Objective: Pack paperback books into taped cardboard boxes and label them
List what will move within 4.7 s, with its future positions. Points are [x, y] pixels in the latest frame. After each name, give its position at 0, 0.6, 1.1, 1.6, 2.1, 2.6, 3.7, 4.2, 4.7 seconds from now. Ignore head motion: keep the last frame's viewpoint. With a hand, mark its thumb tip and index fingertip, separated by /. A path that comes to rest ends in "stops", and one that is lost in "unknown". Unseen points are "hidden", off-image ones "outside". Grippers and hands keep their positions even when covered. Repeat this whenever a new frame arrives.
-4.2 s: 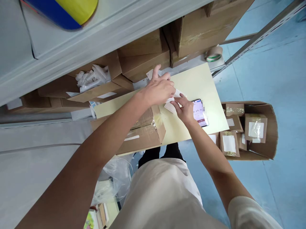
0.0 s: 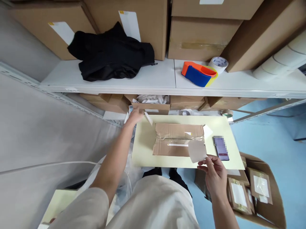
white shipping label: [197, 151] [190, 151] [194, 164] [182, 141] [180, 139] [179, 139] [189, 145] [271, 188] outside
taped flat cardboard box: [179, 139] [179, 139] [179, 139] [179, 139] [179, 139] [179, 139] [188, 144] [271, 187] outside
right hand: [208, 158]/[206, 159] [206, 158]/[206, 146] [213, 162]/[210, 163] [194, 139]/[194, 139] [193, 139]/[193, 134] [188, 152]/[187, 143] [217, 151]/[215, 145] outside outside

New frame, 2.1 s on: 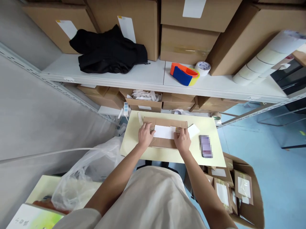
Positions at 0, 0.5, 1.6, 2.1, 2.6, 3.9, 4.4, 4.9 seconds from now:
white shipping label: [164, 132] [163, 132] [172, 137] [247, 181] [294, 216] hidden hidden hidden
taped flat cardboard box: [164, 132] [164, 132] [170, 137] [238, 176] [303, 224] hidden hidden hidden
left hand: [154, 131]/[154, 125] [156, 143]/[160, 135] [154, 127]/[154, 123] [222, 153]/[215, 139] [284, 193]/[275, 176] [111, 180]/[112, 175] outside outside
right hand: [176, 133]/[177, 129] [170, 143]/[170, 136] [195, 143]/[195, 139] [268, 210]/[269, 201] outside [129, 161]/[131, 159] [91, 213]/[90, 213] outside

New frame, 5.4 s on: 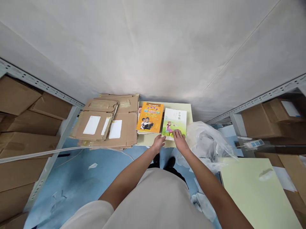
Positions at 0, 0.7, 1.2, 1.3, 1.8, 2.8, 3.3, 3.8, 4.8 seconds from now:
green and white paperback book: [175, 124] [185, 138] [284, 214] outside outside outside outside outside outside
left hand: [166, 136]/[164, 135] [173, 147]/[172, 140] [250, 198]/[246, 190] [274, 218]/[266, 207] outside unknown
right hand: [177, 139]/[173, 132] [190, 160]/[197, 146] outside outside outside outside outside outside outside

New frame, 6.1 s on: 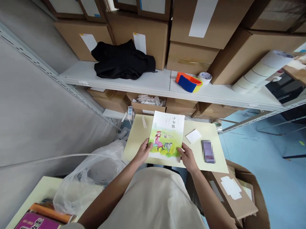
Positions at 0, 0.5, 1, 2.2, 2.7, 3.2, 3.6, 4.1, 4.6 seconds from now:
green and white paperback book: [167, 136] [167, 137] [157, 130] [143, 125] stops
orange and blue tape dispenser: [188, 82] [188, 82] [188, 82] [188, 82] [187, 83] [200, 105] [189, 145] [188, 150] [188, 149]
left hand: [154, 143]/[155, 138] [153, 143]/[154, 139] [146, 135]/[149, 134] [140, 123]/[140, 118] [195, 81]/[189, 78] [200, 112]/[196, 103] [186, 151]/[185, 142] [186, 155]/[183, 147] [183, 157]/[178, 152]
right hand: [178, 148]/[175, 141] [179, 144]/[175, 142] [162, 132]/[161, 132] [157, 124]/[159, 122] unknown

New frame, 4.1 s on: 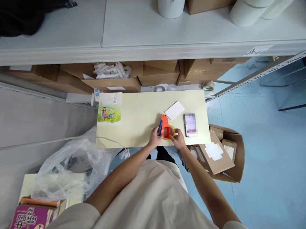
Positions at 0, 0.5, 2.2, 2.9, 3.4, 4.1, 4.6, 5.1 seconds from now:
translucent white foam wrap sheet: hidden hidden hidden [39, 203] [83, 159] [127, 132] [130, 132] [123, 131]
left hand: [163, 135]/[160, 126] [159, 137]/[156, 132] [83, 169]/[83, 165] [49, 189]/[44, 180] [56, 169]/[62, 168] [121, 137]/[109, 125] unknown

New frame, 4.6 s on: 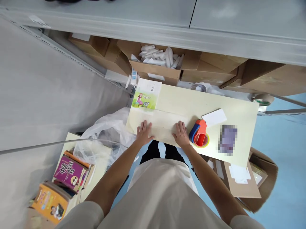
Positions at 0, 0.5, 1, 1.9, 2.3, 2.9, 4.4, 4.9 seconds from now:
green and white paperback book: [147, 95] [147, 95] [145, 88] [172, 127] [172, 128] [180, 129] [159, 120] [167, 122]
translucent white foam wrap sheet: [160, 125] [156, 123] [156, 123] [156, 123] [155, 125] [162, 126] [154, 120] [162, 122]
right hand: [174, 133]/[176, 123] [159, 113]/[164, 107] [149, 98]/[151, 96] [180, 137]/[183, 133] [178, 136]/[183, 131] [175, 137]/[180, 132] [167, 133]/[171, 128] [170, 131]/[172, 128]

